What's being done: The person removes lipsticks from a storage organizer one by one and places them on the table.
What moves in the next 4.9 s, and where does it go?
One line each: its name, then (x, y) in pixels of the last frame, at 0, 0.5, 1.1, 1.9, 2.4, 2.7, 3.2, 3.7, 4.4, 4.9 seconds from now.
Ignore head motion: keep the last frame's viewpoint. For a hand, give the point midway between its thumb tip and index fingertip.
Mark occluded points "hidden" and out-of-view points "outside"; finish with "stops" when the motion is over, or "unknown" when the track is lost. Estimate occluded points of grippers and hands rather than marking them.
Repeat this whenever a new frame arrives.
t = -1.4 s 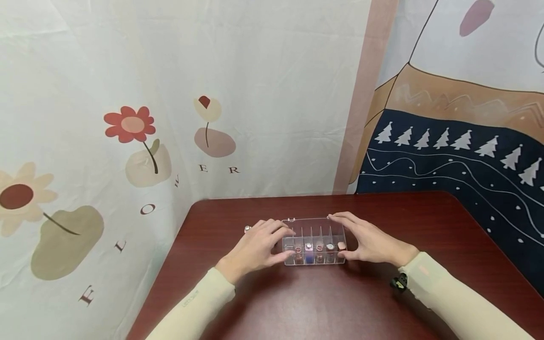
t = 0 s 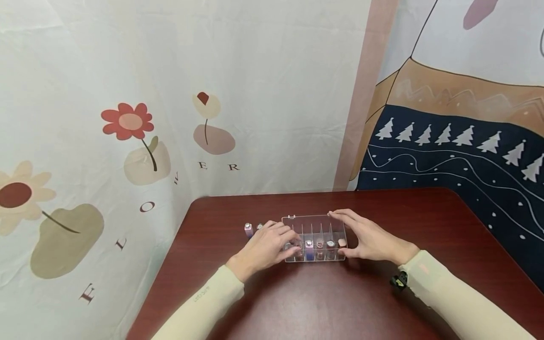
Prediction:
clear rose-gold lipstick: (299, 251) (298, 251) (299, 249) (293, 242) (283, 237) (273, 235) (258, 231) (246, 229) (235, 230) (237, 235)
left hand: (292, 247) (292, 247) (290, 243) (282, 235) (271, 230) (262, 229) (245, 226) (233, 224) (221, 224) (223, 228)

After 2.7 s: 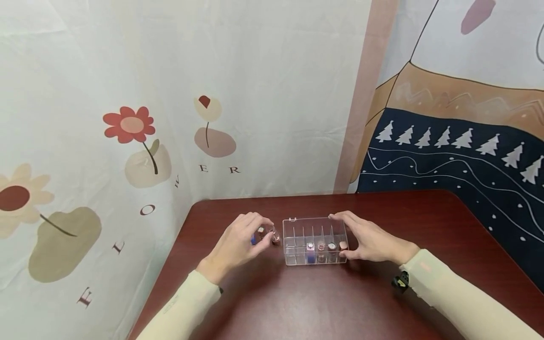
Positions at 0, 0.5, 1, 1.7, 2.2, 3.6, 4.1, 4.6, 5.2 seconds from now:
clear rose-gold lipstick: (275, 237) (260, 234) (248, 231) (236, 232) stops
left hand: (263, 232) (246, 228) (234, 227) (222, 226) (224, 231) (229, 227) (243, 225) (270, 233) (294, 241)

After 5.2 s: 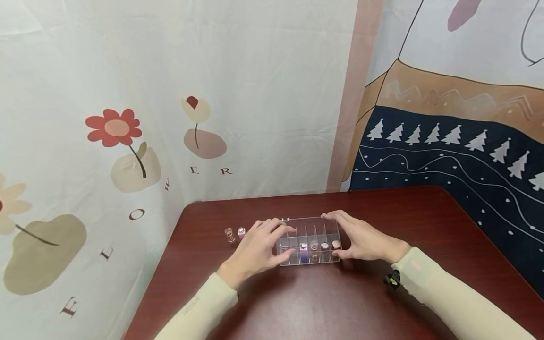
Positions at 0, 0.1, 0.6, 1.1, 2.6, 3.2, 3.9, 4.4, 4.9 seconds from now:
pink and blue gradient lipstick: (303, 252) (303, 252) (303, 252) (303, 252) (304, 252) (302, 249) (293, 241) (281, 237) (269, 234)
left hand: (286, 242) (290, 243) (298, 246) (297, 248) (298, 248) (295, 244) (285, 238) (271, 235) (260, 233)

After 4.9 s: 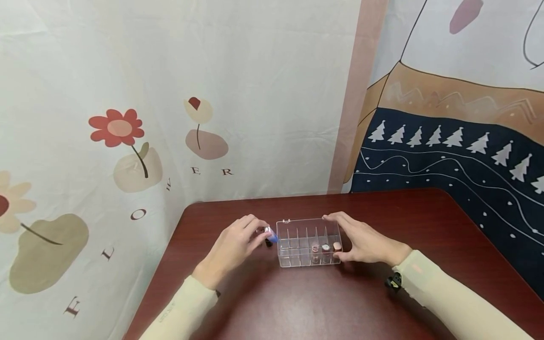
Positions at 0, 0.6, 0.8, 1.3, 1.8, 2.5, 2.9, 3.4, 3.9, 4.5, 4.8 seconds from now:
pink and blue gradient lipstick: (270, 235) (266, 239) (266, 242) (267, 246) stops
left hand: (261, 234) (257, 237) (257, 239) (258, 244) (259, 246) (257, 246) (255, 239) (270, 240) (293, 247) (305, 247) (309, 247)

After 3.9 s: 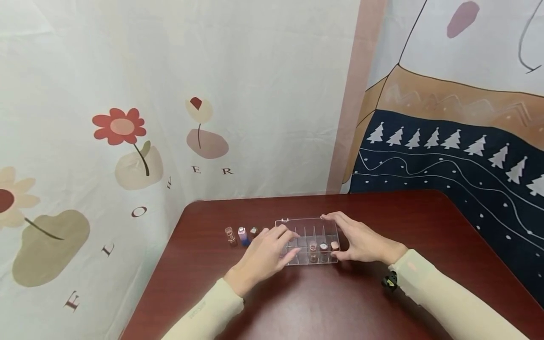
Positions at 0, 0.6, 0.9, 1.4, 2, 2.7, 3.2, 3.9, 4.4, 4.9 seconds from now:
clear rose-gold lipstick: (313, 252) (313, 252) (313, 252) (313, 252) (313, 250) (310, 246) (301, 237) (271, 229) (254, 229) (247, 233)
left hand: (291, 245) (303, 246) (307, 246) (307, 248) (307, 247) (304, 244) (293, 234) (261, 226) (243, 226) (238, 232)

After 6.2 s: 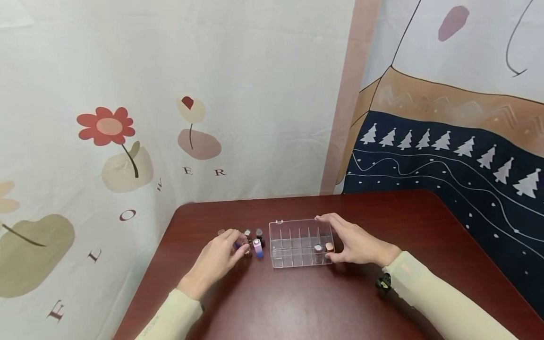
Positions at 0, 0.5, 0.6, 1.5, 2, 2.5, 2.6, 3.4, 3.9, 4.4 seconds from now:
left hand: (238, 247) (238, 244) (238, 243) (268, 236) (293, 238) (303, 243) (306, 244) (312, 249) stops

